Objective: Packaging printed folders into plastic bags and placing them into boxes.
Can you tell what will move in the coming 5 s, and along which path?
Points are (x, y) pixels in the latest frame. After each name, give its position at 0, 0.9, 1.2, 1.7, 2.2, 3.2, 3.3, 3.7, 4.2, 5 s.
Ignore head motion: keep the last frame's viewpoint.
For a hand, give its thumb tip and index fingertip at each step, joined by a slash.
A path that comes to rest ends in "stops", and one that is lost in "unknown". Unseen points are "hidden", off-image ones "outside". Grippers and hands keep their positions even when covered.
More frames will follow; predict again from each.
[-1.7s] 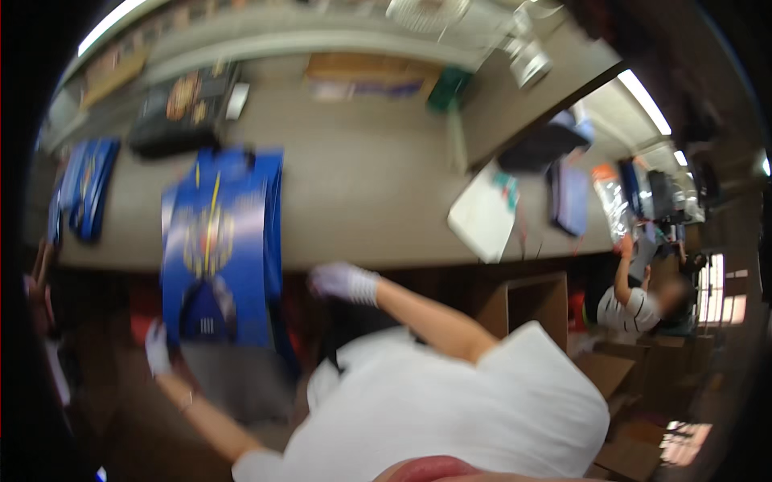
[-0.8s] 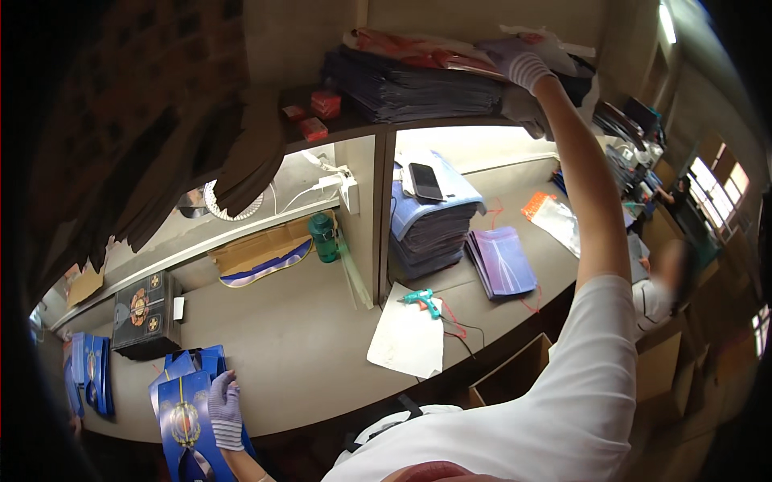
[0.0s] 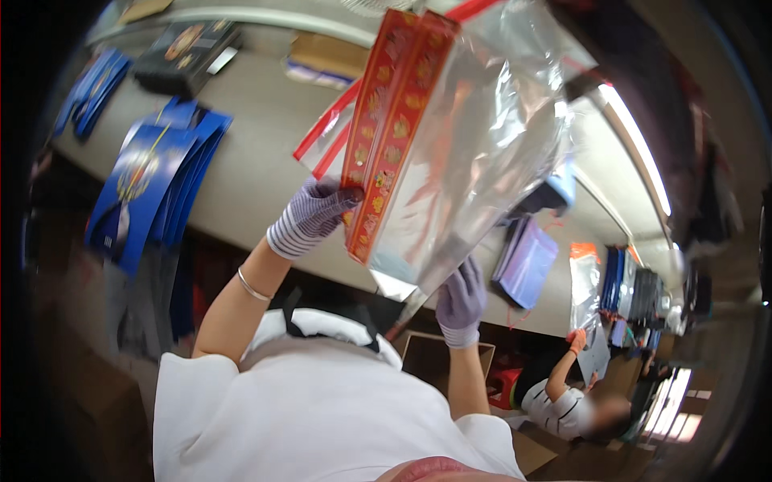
stack of clear plastic bags: (452, 151) (258, 200) (262, 207) (236, 215) (270, 173) (297, 169) stops
white paper sheet: (405, 246) (405, 246) (405, 246) (405, 246) (405, 246) (405, 246) (405, 246) (408, 245) (403, 235) (419, 234)
left hand: (350, 197)/(359, 192) (234, 243)/(247, 242) (220, 240)/(232, 241) (247, 254)/(248, 251) (235, 235)/(240, 233) (241, 258)/(242, 270) (245, 251)/(248, 256) (355, 224)/(352, 215) (382, 211)/(380, 201) (507, 261)/(486, 258)
right hand: (449, 275)/(447, 261) (258, 263)/(259, 230) (281, 246)/(283, 238) (286, 227)/(275, 215) (347, 114)/(341, 113) (354, 298)/(359, 307) (393, 317)/(393, 317) (441, 257)/(441, 257) (467, 273)/(465, 271) (526, 282)/(529, 289)

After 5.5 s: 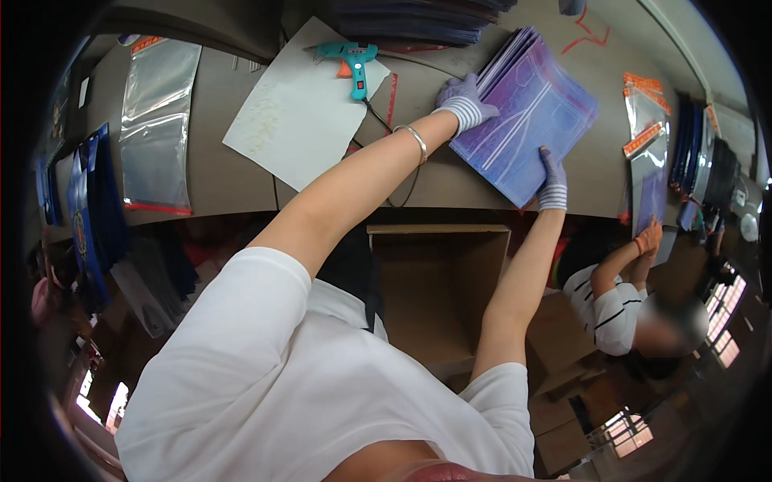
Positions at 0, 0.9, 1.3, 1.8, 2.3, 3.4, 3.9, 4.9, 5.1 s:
blue shirt-print folder: (82, 229) (82, 229) (82, 229) (82, 229) (78, 228) (222, 230) (292, 196) (242, 233) (263, 226)
clear plastic bag with orange header: hidden hidden hidden hidden hidden hidden (166, 127) (155, 127) (138, 148)
stack of purple jeans-print folders: (525, 118) (525, 161) (493, 198) (384, 143) (334, 120) stops
left hand: (498, 112)/(468, 77) (494, 138)/(472, 120) (409, 201)/(434, 161) (282, 182)/(263, 156) (84, 302)/(94, 313) (105, 273)/(103, 245) (146, 189)/(142, 182) (143, 141)/(148, 140) (115, 155)/(117, 148)
right hand: (541, 147)/(541, 147) (544, 211)/(547, 192) (509, 296)/(534, 253) (440, 183)/(480, 139) (339, 146)/(353, 115) (275, 313)/(296, 262) (290, 313)/(298, 300) (252, 321)/(259, 313) (269, 331)/(281, 319)

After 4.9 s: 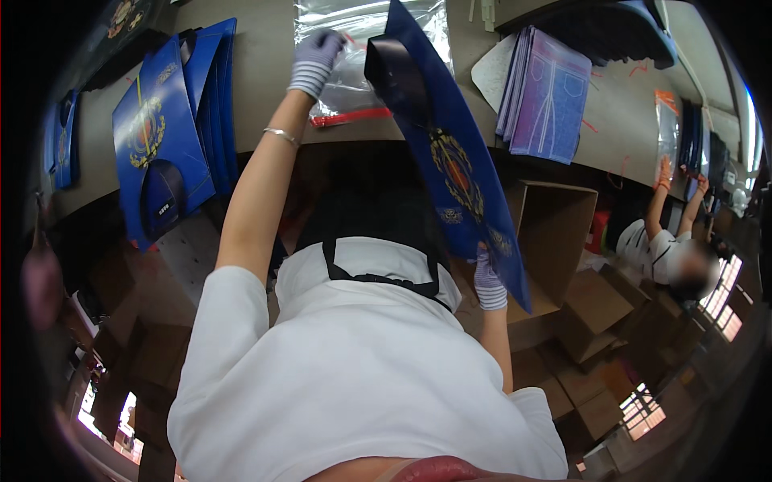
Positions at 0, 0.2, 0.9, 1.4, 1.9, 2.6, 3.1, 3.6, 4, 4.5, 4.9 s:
blue shirt-print folder: (452, 163) (487, 155) (441, 161) (470, 134) (457, 148) (418, 173) (429, 158) (436, 145) (449, 140) (402, 128) (410, 124)
clear plastic bag with orange header: (368, 30) (378, 33) (369, 32) (360, 29) (357, 27) (373, 34) (363, 33) (346, 36) (365, 31) (377, 26) (384, 50)
left hand: (340, 38)/(340, 42) (326, 27)/(324, 23) (323, 85)/(315, 65) (346, 88)/(341, 64) (309, 72)/(307, 66) (315, 64)/(317, 59) (292, 82)/(291, 77) (284, 100)/(281, 97) (322, 108)/(321, 105) (325, 77)/(313, 78) (327, 109)/(323, 108)
right hand: (481, 245)/(485, 236) (513, 246)/(518, 235) (483, 239)/(484, 219) (512, 206)/(512, 192) (521, 210)/(516, 193) (492, 228)/(484, 211) (482, 233)/(482, 213) (480, 228)/(481, 208) (464, 224)/(463, 212) (467, 65)/(470, 65) (469, 90)/(474, 90)

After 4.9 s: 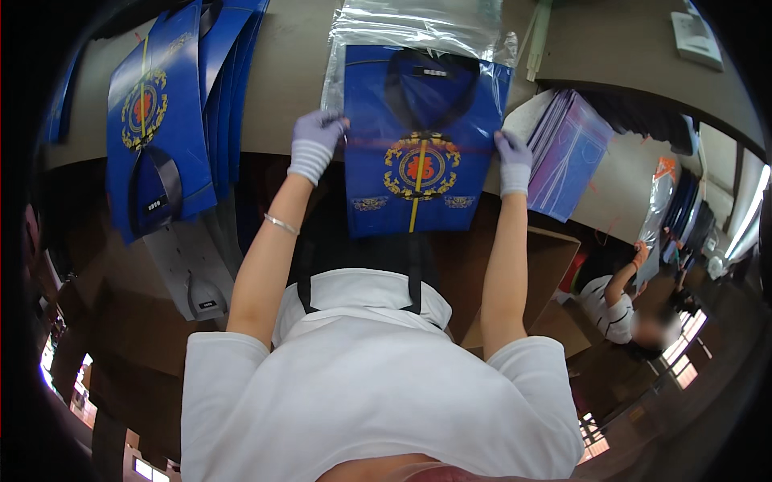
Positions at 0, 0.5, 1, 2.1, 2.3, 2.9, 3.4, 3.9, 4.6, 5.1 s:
blue shirt-print folder: (419, 145) (462, 183) (436, 108) (444, 139) (398, 130) (389, 127) (367, 118) (396, 88) (606, 183) (601, 209)
blue shirt-print folder: (154, 120) (154, 120) (154, 120) (154, 120) (154, 120) (154, 120) (154, 120) (154, 120) (150, 124) (157, 91)
clear plastic bag with orange header: (419, 72) (462, 174) (436, 102) (444, 130) (398, 128) (390, 126) (367, 118) (396, 85) (606, 182) (603, 206)
purple jeans-print folder: hidden hidden (572, 170) (436, 122) (389, 111) (385, 117) (367, 103) (394, 76) hidden hidden
red adhesive backing strip: hidden hidden hidden hidden hidden (400, 189) (406, 186) (412, 182) (372, 87) (372, 87)
left hand: (346, 124)/(341, 120) (359, 266)/(360, 260) (403, 198)/(405, 194) (438, 172)/(439, 165) (362, 147)/(365, 144) (324, 183)/(330, 185) (291, 161)/(324, 159) (262, 131)/(291, 117) (207, 88)/(173, 88) (159, 69)/(128, 12)
right hand: (493, 133)/(496, 133) (510, 250)/(511, 239) (481, 202)/(469, 204) (419, 163)/(418, 151) (404, 186)/(405, 180) (367, 199)/(372, 194) (408, 227)/(406, 216) (447, 104)/(457, 101) (589, 206)/(596, 199) (387, 226)/(387, 188)

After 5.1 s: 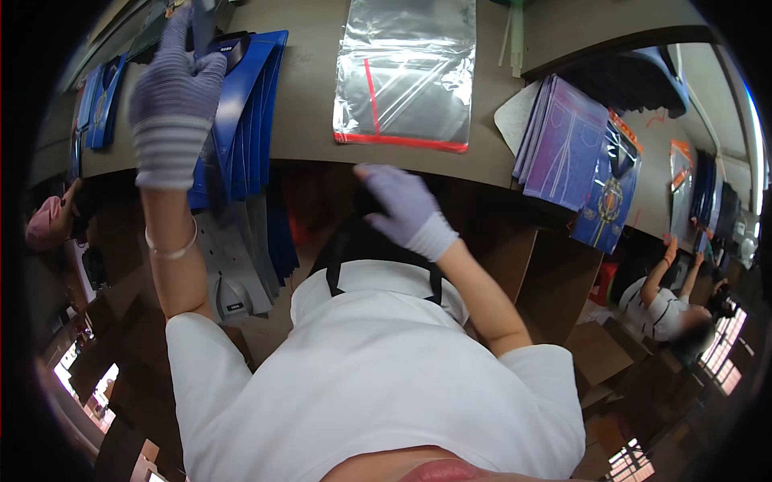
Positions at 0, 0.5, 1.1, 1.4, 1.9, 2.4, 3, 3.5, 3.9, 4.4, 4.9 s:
blue shirt-print folder: (205, 84) (463, 134) (499, 167) (577, 200) (508, 205) (508, 193) (432, 212) (454, 198) (455, 195) (433, 160) (434, 156)
clear plastic bag with orange header: (407, 66) (407, 66) (407, 66) (407, 66) (408, 63) (409, 47) (402, 69) (394, 70) (402, 70) (422, 66) (431, 78)
red adhesive backing strip: (372, 96) (373, 80) (375, 64) hidden hidden hidden hidden hidden hidden hidden hidden
left hand: (207, 68)/(185, 30) (407, 202)/(428, 199) (385, 77)/(372, 80) (443, 126)/(444, 110) (398, 108)/(397, 111) (375, 61)/(373, 53) (378, 108)/(381, 103) (345, 123)/(343, 118) (354, 136)/(354, 132) (373, 102)/(377, 102) (374, 115)/(366, 113)
right hand: (387, 203)/(382, 164) (582, 204)/(548, 177) (516, 247)/(529, 238) (559, 273)/(569, 271) (526, 282)/(533, 272) (536, 279)/(543, 269) (490, 266)/(489, 253) (488, 267)/(494, 252) (482, 266)/(485, 254) (471, 223)/(470, 229) (502, 129)/(503, 128)

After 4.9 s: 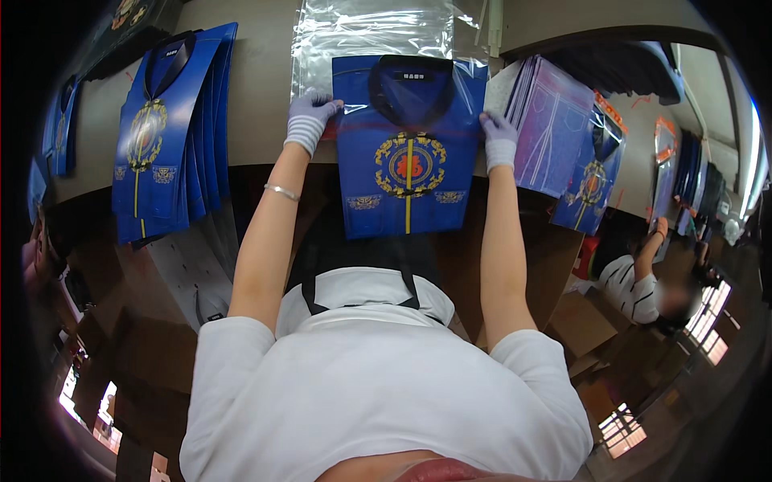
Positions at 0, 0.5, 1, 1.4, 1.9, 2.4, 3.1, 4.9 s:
blue shirt-print folder: (408, 147) (413, 140) (421, 72) (397, 89) (409, 70) (398, 106) (382, 106) (614, 226)
clear plastic bag with orange header: (404, 63) (414, 134) (419, 79) (402, 88) (415, 70) (394, 104) (371, 113) (612, 225)
purple jeans-print folder: (555, 129) (555, 129) (555, 129) (553, 136) (488, 221) (386, 89) (374, 93) hidden
left hand: (341, 104)/(333, 102) (343, 237)/(341, 232) (355, 226)/(356, 222) (386, 158)/(387, 149) (408, 123)/(406, 121) (384, 156)/(385, 150) (327, 178)/(334, 180) (246, 136)/(260, 126)
right hand: (482, 116)/(484, 114) (458, 229)/(453, 219) (424, 178)/(420, 152) (523, 173)/(502, 185) (464, 280)/(460, 277) (393, 162)/(393, 152) (340, 195)/(341, 185) (639, 195)/(634, 192)

